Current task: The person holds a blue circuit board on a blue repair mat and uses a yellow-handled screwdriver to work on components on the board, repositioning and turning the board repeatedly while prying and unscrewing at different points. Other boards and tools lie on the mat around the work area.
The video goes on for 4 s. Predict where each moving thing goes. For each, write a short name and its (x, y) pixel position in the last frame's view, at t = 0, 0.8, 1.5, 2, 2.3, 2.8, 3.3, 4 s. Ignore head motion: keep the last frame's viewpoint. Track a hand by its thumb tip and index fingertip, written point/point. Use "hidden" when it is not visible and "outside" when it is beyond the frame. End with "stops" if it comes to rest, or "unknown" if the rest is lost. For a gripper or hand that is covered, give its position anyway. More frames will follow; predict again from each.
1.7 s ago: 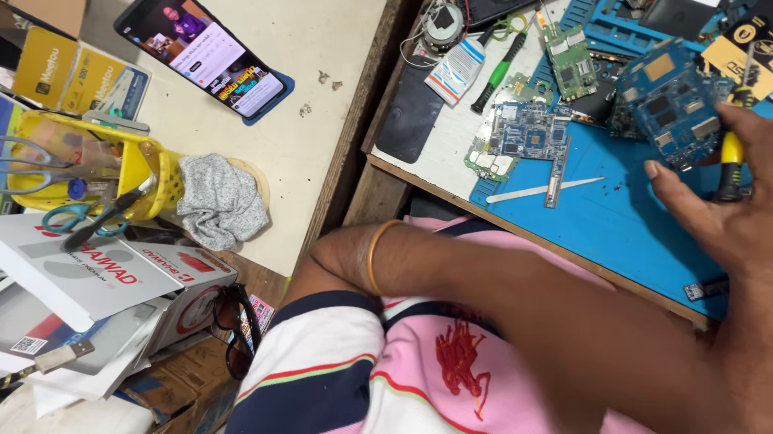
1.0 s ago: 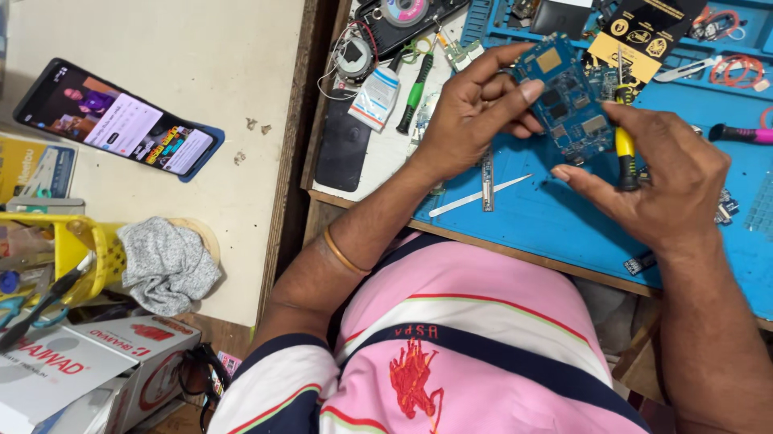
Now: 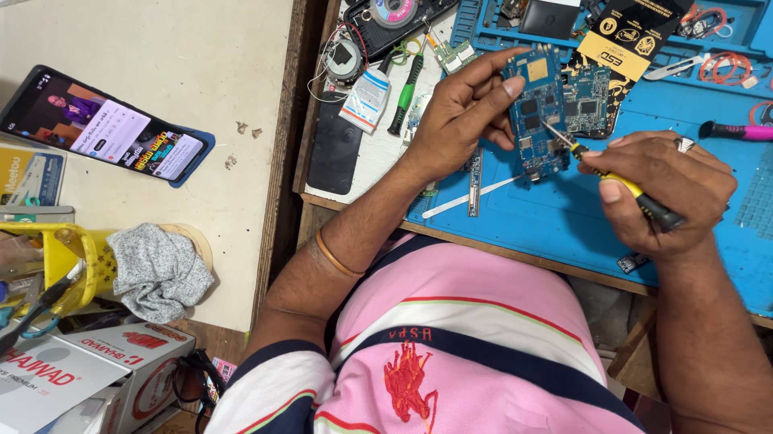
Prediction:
narrow blue circuit board with gold square: (537, 112) (533, 97) (551, 95) (549, 100) (553, 98) (560, 87) (561, 95) (571, 84)
yellow and black screwdriver: (618, 181) (637, 183) (637, 168) (608, 176) (624, 168) (628, 165) (624, 165) (645, 150)
left hand: (511, 86)/(529, 52) (500, 86)/(501, 31) (515, 105)/(535, 61) (512, 103)/(530, 74) (514, 104)/(532, 75) (518, 117)/(533, 61) (516, 106)/(530, 60) (522, 100)/(531, 55)
right hand: (593, 169)/(589, 152) (621, 173)/(607, 160) (617, 156)/(613, 142) (591, 169)/(589, 152) (609, 157)/(603, 144) (606, 154)/(607, 137) (608, 152)/(605, 137) (617, 150)/(630, 132)

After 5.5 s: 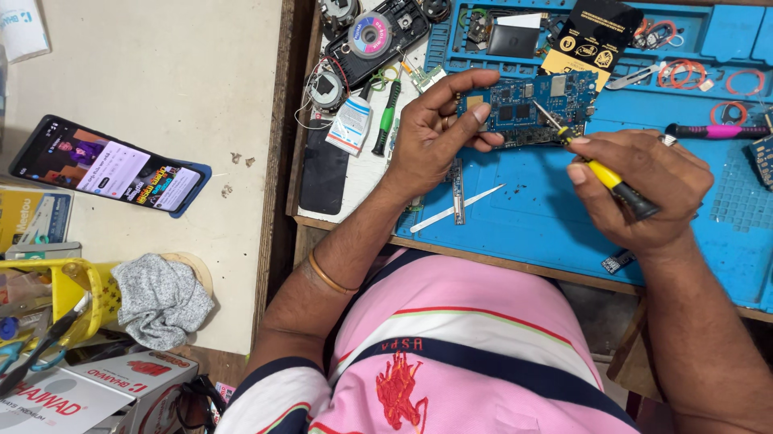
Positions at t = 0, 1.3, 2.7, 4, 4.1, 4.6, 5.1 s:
narrow blue circuit board with gold square: (529, 104) (522, 120) (537, 113) (513, 112) (511, 120) (505, 130) (509, 132)
yellow and black screwdriver: (600, 169) (621, 140) (631, 138) (603, 156) (598, 162) (601, 156) (604, 174)
left hand: (479, 110)/(490, 74) (478, 110)/(488, 72) (467, 96)/(481, 59) (484, 113)/(477, 57) (484, 114)/(480, 60) (486, 114)/(485, 63) (488, 115)/(487, 63)
right hand: (574, 158)/(582, 143) (563, 157)/(605, 124) (557, 160)/(612, 119) (555, 162)/(586, 137) (552, 164)/(580, 142) (560, 158)/(580, 143) (585, 166)/(583, 149)

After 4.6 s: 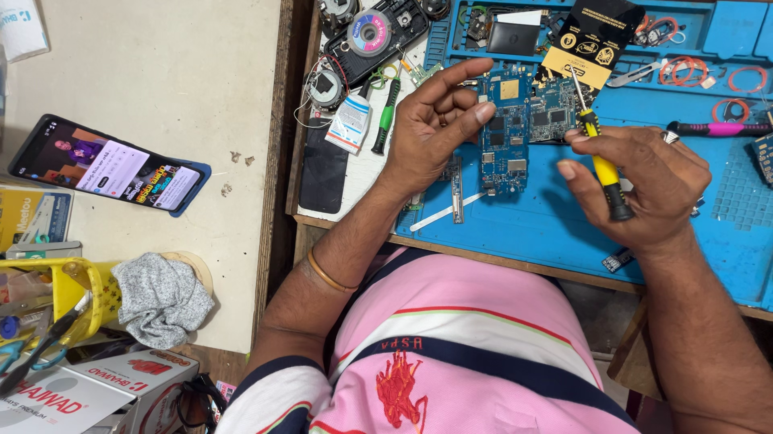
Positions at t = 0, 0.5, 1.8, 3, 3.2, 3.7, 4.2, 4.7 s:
narrow blue circuit board with gold square: (505, 130) (509, 132) (506, 132) (514, 129) (511, 123) (497, 100) (516, 112) (514, 111)
yellow and black screwdriver: (600, 157) (603, 175) (588, 183) (579, 173) (586, 180) (567, 190) (573, 175) (567, 182)
left hand: (485, 114)/(485, 63) (487, 116)/(487, 64) (496, 127)/(500, 87) (501, 140)/(506, 81) (496, 133)/(501, 75) (479, 111)/(475, 53) (489, 129)/(497, 69) (489, 129)/(495, 65)
right hand: (560, 158)/(580, 144) (585, 167)/(582, 150) (565, 171)/(562, 164) (556, 170)/(558, 155) (562, 169)/(559, 161) (551, 180)/(546, 173) (549, 177)/(552, 156) (546, 178)/(543, 164)

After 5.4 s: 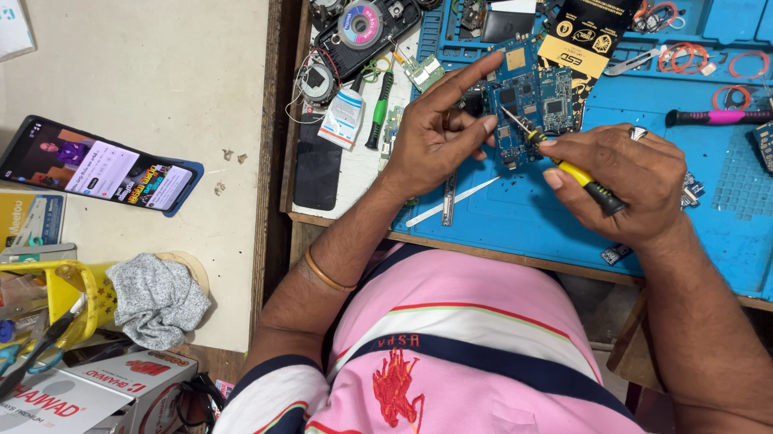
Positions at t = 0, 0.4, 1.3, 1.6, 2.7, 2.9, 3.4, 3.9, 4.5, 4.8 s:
narrow blue circuit board with gold square: (515, 104) (510, 103) (504, 115) (504, 115) (494, 134) stops
yellow and black screwdriver: (570, 168) (590, 159) (579, 168) (584, 165) (572, 172) stops
left hand: (490, 124)/(492, 59) (485, 119)/(485, 61) (486, 121)/(486, 71) (487, 122)/(488, 72) (482, 139)/(482, 89) (484, 139)/(485, 91) (482, 139)/(483, 90) (485, 141)/(486, 92) (484, 142)/(486, 95) (480, 138)/(479, 89)
right hand: (546, 167)/(545, 149) (566, 151)/(564, 138) (556, 162)/(557, 146) (561, 156)/(561, 141) (552, 165)/(553, 155) (549, 166)/(551, 155) (549, 165)/(550, 157) (549, 164)/(551, 159) (558, 156)/(557, 152) (551, 162)/(551, 157)

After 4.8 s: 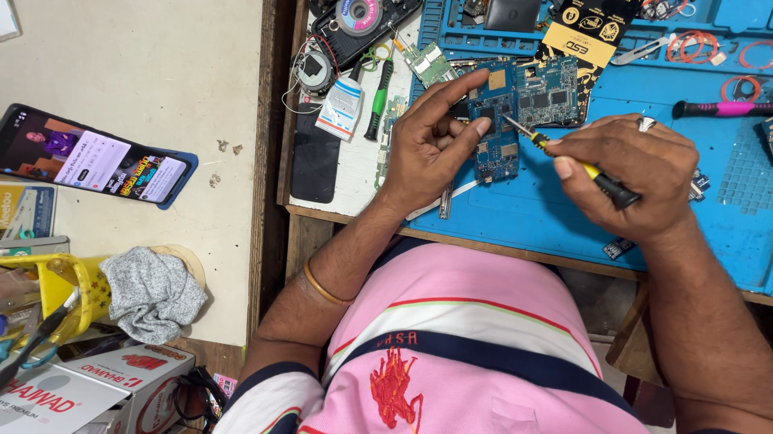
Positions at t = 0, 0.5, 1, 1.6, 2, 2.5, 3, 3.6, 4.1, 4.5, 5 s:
yellow and black screwdriver: (580, 165) (583, 164) (581, 163) (588, 157) (590, 167) (587, 167) (589, 161) stops
right hand: (556, 152)/(557, 147) (560, 152)/(561, 149) (558, 149)/(559, 146) (567, 144)/(567, 141) (568, 151)/(567, 151) (552, 161)/(565, 147) (553, 155)/(570, 140) (553, 157)/(570, 140) (556, 151)/(568, 139) (562, 150)/(577, 138) (554, 156)/(569, 144)

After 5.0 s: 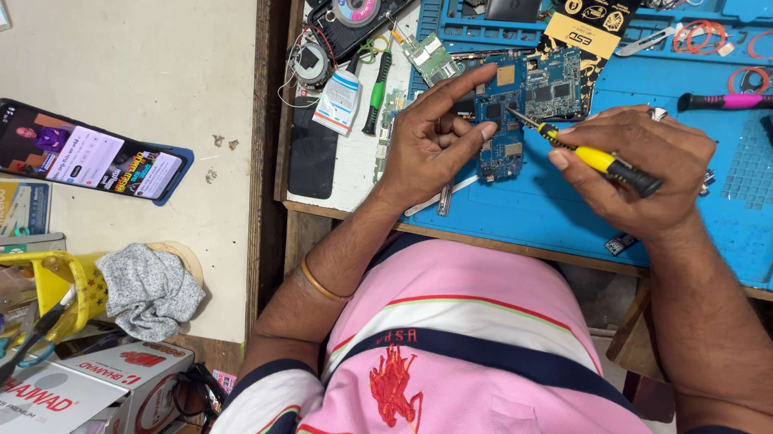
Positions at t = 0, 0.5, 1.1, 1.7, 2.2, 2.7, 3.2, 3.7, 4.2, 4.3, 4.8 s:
narrow blue circuit board with gold square: (500, 118) (495, 112) (500, 91) (621, 66) (611, 69) (583, 116) (554, 163) (553, 158) stops
yellow and black screwdriver: (592, 157) (588, 174) (612, 122) (750, 90) (737, 85) (652, 104) (642, 118) (643, 122) (718, 106) (712, 120) (604, 157)
wide teal circuit board: (551, 83) (551, 83) (551, 83) (551, 83) (483, 41) (535, 113) (540, 115) (541, 129) (530, 110) (527, 101) (519, 91)
left hand: (487, 132)/(488, 72) (478, 119)/(474, 63) (476, 125)/(453, 55) (506, 135)/(506, 41) (465, 98)/(443, 7) (500, 158)/(502, 71) (509, 160)/(493, 66) (515, 187)/(510, 82) (513, 167)/(498, 73) (512, 160)/(494, 66) (511, 151)/(486, 57)
right hand: (552, 151)/(567, 138) (554, 165)/(562, 159) (560, 135)/(577, 107) (686, 104)/(699, 86) (671, 97)/(698, 78) (593, 118)/(616, 101) (585, 136)/(613, 117) (589, 146)/(613, 124) (699, 121)/(678, 77) (721, 142)/(680, 85) (581, 151)/(572, 114)

